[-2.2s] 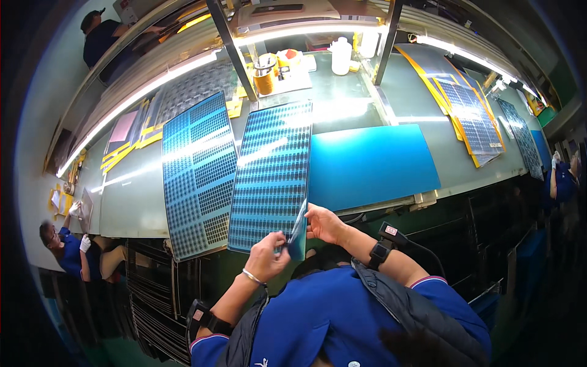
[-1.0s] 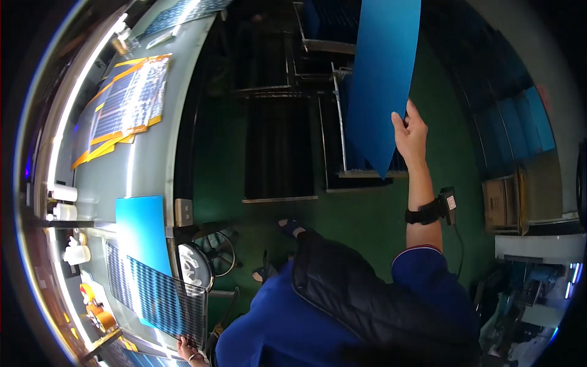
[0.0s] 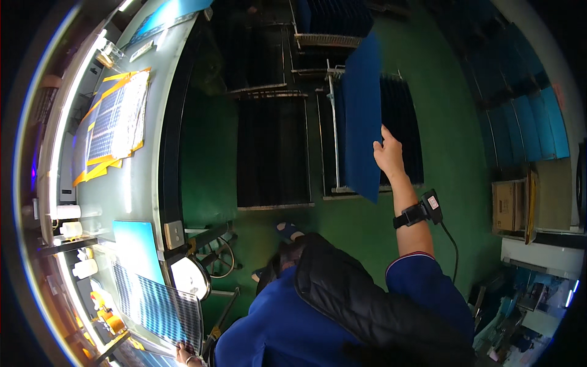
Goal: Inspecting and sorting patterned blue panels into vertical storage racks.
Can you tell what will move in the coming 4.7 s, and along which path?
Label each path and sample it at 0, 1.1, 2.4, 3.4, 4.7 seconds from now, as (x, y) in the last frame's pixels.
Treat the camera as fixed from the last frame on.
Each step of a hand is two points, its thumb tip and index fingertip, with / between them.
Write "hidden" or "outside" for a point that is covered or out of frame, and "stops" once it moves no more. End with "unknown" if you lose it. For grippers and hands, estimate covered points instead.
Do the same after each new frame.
transparent film with striped black pattern: (158, 306) (157, 319) (149, 268) (174, 291) (156, 286)
plain blue panel: (363, 119) (347, 126) (347, 126) hidden hidden
left hand: (181, 342)/(179, 340) (171, 355)/(170, 360) (179, 333)/(173, 325) (212, 340)/(208, 346) (194, 335)/(177, 332)
right hand: (378, 142)/(382, 124) (354, 114)/(373, 95) (355, 141)/(358, 137) (178, 227)/(180, 223) (150, 207)/(147, 202)

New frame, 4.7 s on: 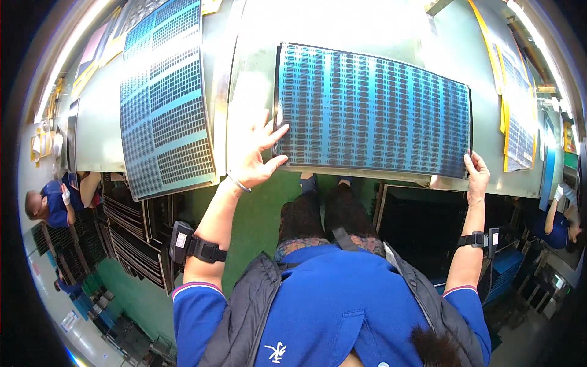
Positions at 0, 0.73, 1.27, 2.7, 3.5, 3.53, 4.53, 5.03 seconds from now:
transparent film with striped black pattern: (376, 112) (385, 112) (386, 114) (393, 114) (384, 112) (386, 113) (481, 22) hidden
plain blue panel: (376, 114) (376, 114) (376, 114) (376, 114) (381, 113) (382, 113) (476, 20) hidden
left hand: (284, 160)/(287, 126) (286, 160)/(292, 124) (282, 164)/(282, 127) (285, 68)/(276, 48) (290, 82)/(262, 62) (290, 99)/(264, 79) unknown
right hand: (466, 157)/(469, 150) (474, 158)/(475, 145) (462, 103)/(464, 89) (448, 177)/(463, 144) (453, 109)/(465, 94) (458, 125)/(471, 109) (553, 129)/(552, 124) unknown

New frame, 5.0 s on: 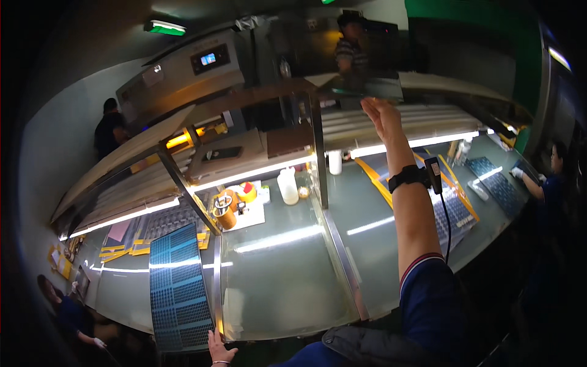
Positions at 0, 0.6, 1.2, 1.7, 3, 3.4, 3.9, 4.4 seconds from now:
transparent film with black grid blocks: (178, 289) (178, 289) (178, 289) (178, 289) (192, 324) (181, 327) (182, 297) (193, 296)
plain blue panel: (178, 289) (178, 289) (178, 289) (178, 289) (193, 324) (181, 327) (181, 297) (192, 296)
left hand: (234, 348)/(215, 329) (215, 341)/(201, 319) (208, 354)/(186, 333) outside/(205, 352) (218, 363)/(211, 359) outside/(202, 366) (202, 357)/(203, 354) (210, 355)/(208, 353)
right hand: (374, 102)/(374, 99) (425, 345)/(425, 343) (423, 338)/(428, 340) (453, 344)/(453, 344) (343, 310)/(340, 310) (340, 309)/(338, 309) (330, 313)/(330, 311) (329, 317)/(328, 315)

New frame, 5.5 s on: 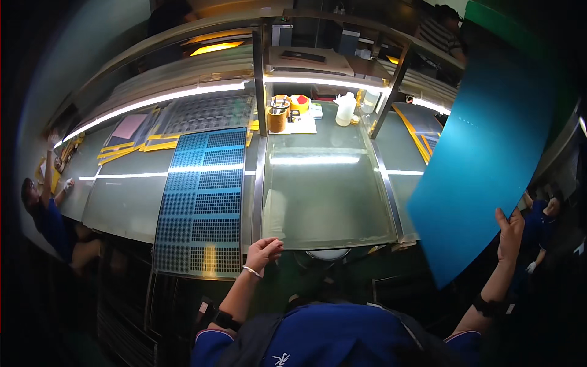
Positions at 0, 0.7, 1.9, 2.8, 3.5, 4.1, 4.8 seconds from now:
transparent film with black grid blocks: (202, 197) (202, 197) (195, 199) (260, 226) (314, 218) (336, 196) (334, 193)
plain blue panel: (486, 151) (343, 201) (340, 206) stops
left hand: (276, 240)/(277, 238) (265, 234)/(272, 235) (235, 256)/(234, 250) (197, 309)/(212, 302) (234, 254)/(230, 236) (267, 238)/(276, 223) (265, 238)/(277, 222)
right hand: (497, 209)/(497, 200) (389, 233)/(377, 225) (246, 219)/(237, 215) (278, 289)/(266, 285) (393, 240)/(391, 239) (420, 222)/(421, 221) (421, 222)/(422, 221)

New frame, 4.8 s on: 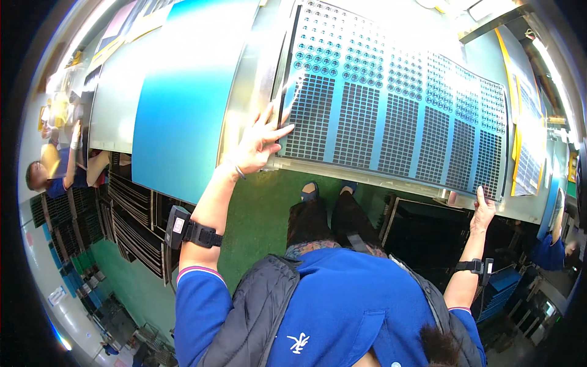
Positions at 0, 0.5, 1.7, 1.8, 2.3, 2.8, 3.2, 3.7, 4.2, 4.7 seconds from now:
transparent film with black grid blocks: (396, 106) (392, 114) (420, 109) (414, 106) (408, 102) (380, 113) (384, 111) (404, 101) (393, 98) (393, 98)
left hand: (274, 147)/(296, 126) (269, 158)/(285, 135) (263, 147)/(280, 117) (258, 151)/(274, 120) (316, 83)/(309, 61) (288, 38)/(279, 26) (291, 37)/(282, 24) (301, 46)/(283, 27) (314, 61)/(295, 45) (317, 55)/(297, 39)
right hand: (481, 189)/(482, 188) (512, 154)/(503, 137) (488, 105)/(488, 98) (483, 102)/(485, 97) (481, 104)/(489, 96) (472, 146)/(488, 128) (474, 192)/(488, 167) (469, 111)/(478, 100) (479, 141)/(489, 133) (472, 168)/(483, 161)

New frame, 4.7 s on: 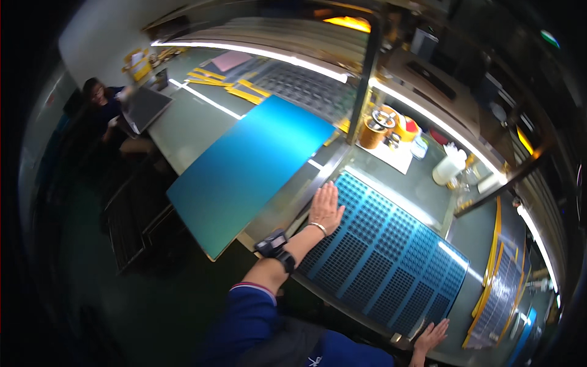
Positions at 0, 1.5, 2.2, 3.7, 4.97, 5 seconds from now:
transparent film with black grid blocks: (383, 259) (388, 261) (379, 276) hidden hidden hidden
plain blue panel: (248, 170) (248, 170) (248, 170) (251, 169) (167, 193) (173, 207)
plain blue panel: (383, 259) (387, 261) (378, 277) (382, 262) (375, 293) (375, 293)
left hand: (344, 207)/(336, 189) (332, 218)/(325, 195) (291, 289)/(299, 283) (203, 232)/(207, 237) (146, 267)/(144, 259) (151, 271)/(150, 263)
right hand: (435, 326)/(448, 321) (406, 337)/(424, 333) (376, 308)/(385, 300) (355, 284)/(369, 270) (277, 286)/(274, 275) (275, 281)/(269, 271)

